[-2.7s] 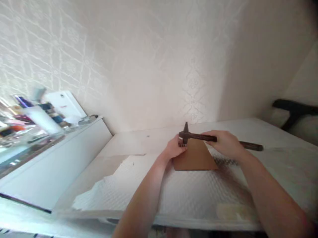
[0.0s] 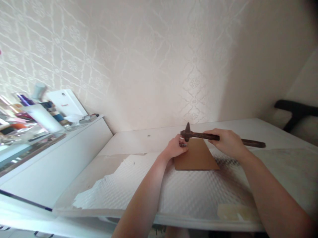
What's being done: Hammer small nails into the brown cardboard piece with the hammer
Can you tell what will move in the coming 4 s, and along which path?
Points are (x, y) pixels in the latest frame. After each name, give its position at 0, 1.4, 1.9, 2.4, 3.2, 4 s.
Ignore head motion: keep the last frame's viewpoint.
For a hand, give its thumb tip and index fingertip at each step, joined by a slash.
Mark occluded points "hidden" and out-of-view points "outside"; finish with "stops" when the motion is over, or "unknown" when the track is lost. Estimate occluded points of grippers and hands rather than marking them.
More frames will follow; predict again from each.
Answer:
hammer with dark wooden handle: (215, 138) (214, 137) (214, 138) (218, 135) (228, 141) (231, 147)
left hand: (187, 150)/(186, 141) (186, 149)/(185, 141) (186, 149)/(186, 141) (179, 138)/(179, 133) (156, 138)/(153, 135) (152, 138)/(152, 139)
right hand: (210, 139)/(202, 135) (210, 139)/(201, 135) (209, 140)/(201, 135) (211, 137)/(206, 130) (223, 139)/(222, 137) (196, 142)/(192, 141)

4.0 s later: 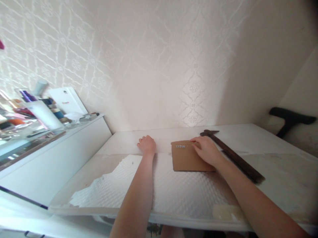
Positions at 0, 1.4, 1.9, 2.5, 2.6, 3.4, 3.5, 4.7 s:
hammer with dark wooden handle: (227, 151) (227, 151) (227, 151) (227, 151) (227, 151) (227, 151) (227, 151) (218, 133)
left hand: (151, 139)/(151, 140) (185, 141)/(186, 141) (184, 140)/(186, 139) (184, 145)/(187, 144) (185, 145)/(187, 144) (186, 146)/(187, 145) (185, 145)/(188, 144) (185, 148)/(186, 144)
right hand: (194, 144)/(190, 143) (193, 145)/(189, 144) (193, 145)/(189, 144) (193, 146)/(189, 145) (193, 146)/(189, 145) (194, 146)/(189, 146) (193, 146)/(189, 146) (214, 134)/(214, 125)

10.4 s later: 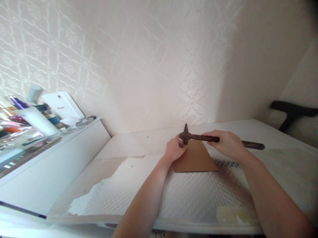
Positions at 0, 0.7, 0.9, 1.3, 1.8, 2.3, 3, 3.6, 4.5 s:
hammer with dark wooden handle: (215, 139) (215, 138) (216, 138) (215, 140) (214, 140) (214, 140) (215, 138) (214, 139) (223, 140)
left hand: (185, 148)/(184, 142) (185, 148)/(185, 142) (185, 148)/(185, 142) (185, 148)/(184, 142) (185, 148)/(184, 142) (186, 148)/(184, 142) (185, 148)/(184, 142) (185, 148)/(184, 142) (162, 136)/(163, 134)
right hand: (209, 140)/(201, 136) (210, 139)/(202, 135) (210, 139)/(202, 134) (210, 140)/(201, 136) (210, 141)/(201, 136) (210, 141)/(200, 136) (210, 140)/(201, 136) (210, 141)/(201, 136) (217, 140)/(213, 135)

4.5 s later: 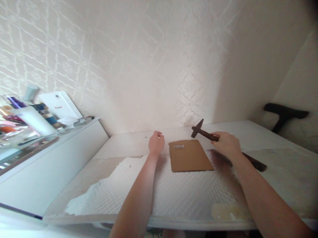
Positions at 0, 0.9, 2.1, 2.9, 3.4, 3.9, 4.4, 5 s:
hammer with dark wooden handle: (219, 140) (221, 144) (224, 148) stops
small metal nail: (146, 138) hidden hidden (163, 138) (185, 140) (186, 144) (185, 146) (183, 148)
left hand: (160, 136)/(161, 134) (155, 140)/(153, 139) (154, 138)/(151, 134) (160, 140)/(163, 138) (186, 142)/(185, 140) (186, 145)/(190, 143) (183, 146)/(186, 147) (181, 149)/(185, 150)
right hand: (213, 140)/(209, 136) (212, 141)/(210, 140) (188, 151)/(186, 143) (189, 148)/(186, 140) (186, 143)/(184, 143) (186, 143)/(186, 146) (186, 144)/(186, 150) (191, 143)/(189, 146)

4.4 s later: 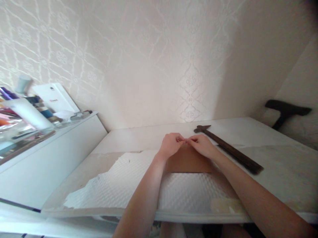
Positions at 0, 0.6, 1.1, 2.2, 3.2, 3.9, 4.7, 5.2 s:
hammer with dark wooden handle: (224, 144) (224, 144) (223, 142) (212, 134) stops
left hand: (183, 142)/(185, 143) (180, 145)/(185, 145) (180, 147)/(184, 146) (181, 147)/(183, 141) (180, 146)/(182, 142) (181, 147)/(180, 138) stops
right hand: (186, 139)/(185, 146) (191, 139)/(189, 142) (213, 137)/(212, 132) (203, 134)/(197, 130) stops

